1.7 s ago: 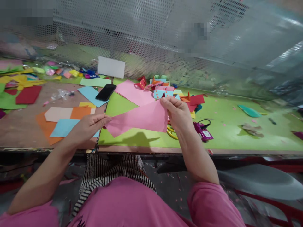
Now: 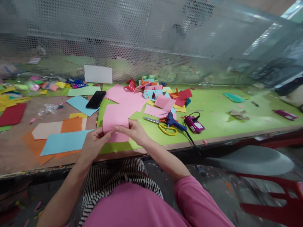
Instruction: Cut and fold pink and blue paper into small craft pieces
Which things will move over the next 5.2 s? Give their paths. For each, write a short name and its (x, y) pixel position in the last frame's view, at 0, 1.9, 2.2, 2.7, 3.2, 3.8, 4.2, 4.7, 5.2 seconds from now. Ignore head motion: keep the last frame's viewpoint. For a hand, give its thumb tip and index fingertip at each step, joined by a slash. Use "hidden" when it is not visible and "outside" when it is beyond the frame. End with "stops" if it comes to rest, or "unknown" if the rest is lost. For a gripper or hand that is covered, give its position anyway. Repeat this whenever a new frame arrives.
pink paper sheet: (116, 120) (115, 136) (110, 143) (112, 138) (113, 133) (106, 129) (107, 130) (109, 131) (107, 126)
yellow and red scissors: (163, 125) (163, 125) (163, 125) (163, 125) (163, 125) (158, 128) (155, 130) (150, 137) (149, 138)
blue hot glue gun: (174, 122) (174, 122) (174, 122) (174, 122) (176, 121) (172, 117) (168, 123) stops
left hand: (117, 132)/(114, 129) (105, 116)/(112, 130) unknown
right hand: (114, 129)/(116, 129) (120, 179)/(114, 173) (121, 181)/(112, 181) (153, 135)/(149, 129) (180, 127)/(176, 119) (161, 131)/(159, 123) (158, 135)/(154, 126) (153, 142)/(150, 132) (154, 143)/(148, 133)

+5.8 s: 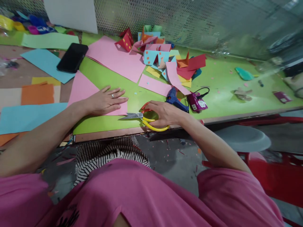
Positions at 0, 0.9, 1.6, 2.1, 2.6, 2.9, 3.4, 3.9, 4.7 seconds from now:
pink paper sheet: (92, 100) (94, 104) (96, 105) (95, 105) (101, 110) stops
yellow and red scissors: (144, 117) (140, 114) (139, 117) (130, 119) (136, 116) (132, 119) (126, 120) (120, 126) (104, 133)
left hand: (120, 106)/(127, 99) (110, 109)/(118, 105) (110, 110)/(118, 105) (111, 109)/(119, 105) (105, 108)/(113, 105) stops
right hand: (149, 122)/(142, 111) (147, 120)/(140, 108) (144, 121)/(137, 110) (140, 123)/(133, 111) (145, 118)/(137, 107) (142, 120)/(134, 109) (139, 122)/(131, 111) (133, 124)/(126, 113) (126, 128)/(117, 117)

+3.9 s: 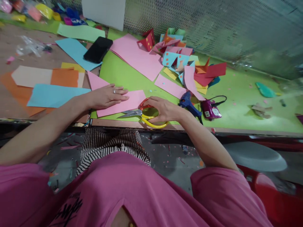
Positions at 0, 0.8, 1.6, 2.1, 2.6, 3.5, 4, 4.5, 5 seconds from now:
pink paper sheet: (116, 102) (115, 102) (117, 100) (121, 99) (128, 85) (162, 51) (171, 70) (144, 80) (137, 73)
yellow and red scissors: (143, 113) (129, 116) (118, 126) (168, 86) (190, 63) stops
left hand: (121, 100)/(128, 99) (120, 101)/(129, 100) (120, 101)/(129, 99) (125, 96)/(128, 87) (132, 76)/(126, 77) (137, 41)/(138, 68) (136, 73)/(135, 78) (137, 61)/(136, 79) (131, 68)/(128, 70)
right hand: (145, 120)/(140, 109) (138, 122)/(131, 111) (132, 128)/(126, 118) (159, 94)/(164, 86) (147, 83)/(148, 77) (183, 54)/(176, 63) (198, 56)/(197, 55) (147, 91)/(134, 86) (146, 85)/(136, 83)

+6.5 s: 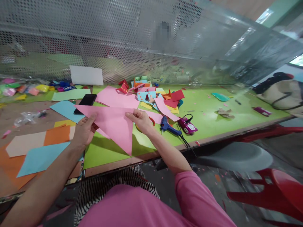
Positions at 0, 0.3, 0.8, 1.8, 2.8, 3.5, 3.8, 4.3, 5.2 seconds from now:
pink paper sheet: (115, 123) (116, 125) (125, 126) (109, 105) (105, 103) (117, 131) (117, 133) (117, 142) (116, 155)
left hand: (98, 112)/(95, 115) (98, 111)/(95, 114) (80, 102)/(87, 106) (108, 111)/(105, 116) (83, 102)/(82, 107) (104, 144)/(105, 134) (116, 147)/(119, 146) (112, 134)/(111, 127) (116, 140)/(114, 138)
right hand: (124, 112)/(128, 119) (125, 113)/(128, 118) (131, 115)/(133, 120) (121, 125)/(127, 127) (135, 115)/(134, 103) (134, 135)/(127, 134) (142, 127)/(133, 128) (130, 141)/(132, 131) (123, 143)/(127, 136)

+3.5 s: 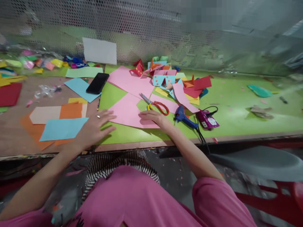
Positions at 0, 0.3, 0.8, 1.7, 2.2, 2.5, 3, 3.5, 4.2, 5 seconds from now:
pink paper sheet: (128, 115) (128, 118) (127, 126) (126, 139) (129, 134) (128, 134) (121, 120) (120, 114) (135, 106) (131, 113)
left hand: (115, 126)/(116, 117) (126, 131)/(129, 130) (123, 118)/(122, 111) (126, 124)/(124, 122) (132, 114)/(130, 116) (132, 113)/(130, 115) (118, 101)/(117, 102) (110, 95)/(109, 96) (131, 121)/(127, 121) (124, 139)/(116, 143)
right hand: (145, 122)/(138, 120) (155, 115)/(145, 114) (141, 127)/(144, 118) (133, 128)/(138, 122) (135, 122)/(148, 125) (135, 121)/(148, 125) (152, 116)/(158, 121) (166, 103)/(160, 110) (143, 105)/(143, 121) (170, 103)/(161, 110)

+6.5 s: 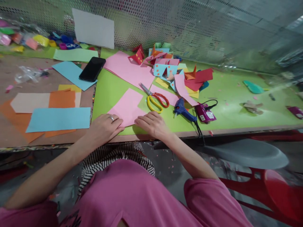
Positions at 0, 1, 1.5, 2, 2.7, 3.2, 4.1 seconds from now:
pink paper sheet: (127, 115) (121, 114) (122, 111) (119, 112) (122, 112) (121, 112) (125, 111)
left hand: (123, 126)/(120, 123) (106, 126)/(108, 122) (119, 121)/(116, 124) (115, 120)/(109, 124) (114, 120)/(106, 123) (106, 118)/(98, 123) (128, 135)/(124, 117)
right hand: (137, 123)/(134, 123) (134, 121)/(133, 121) (128, 120)/(130, 121) (126, 120)/(129, 121) (132, 118)/(136, 120) (133, 118)/(137, 120) (138, 120)/(140, 121)

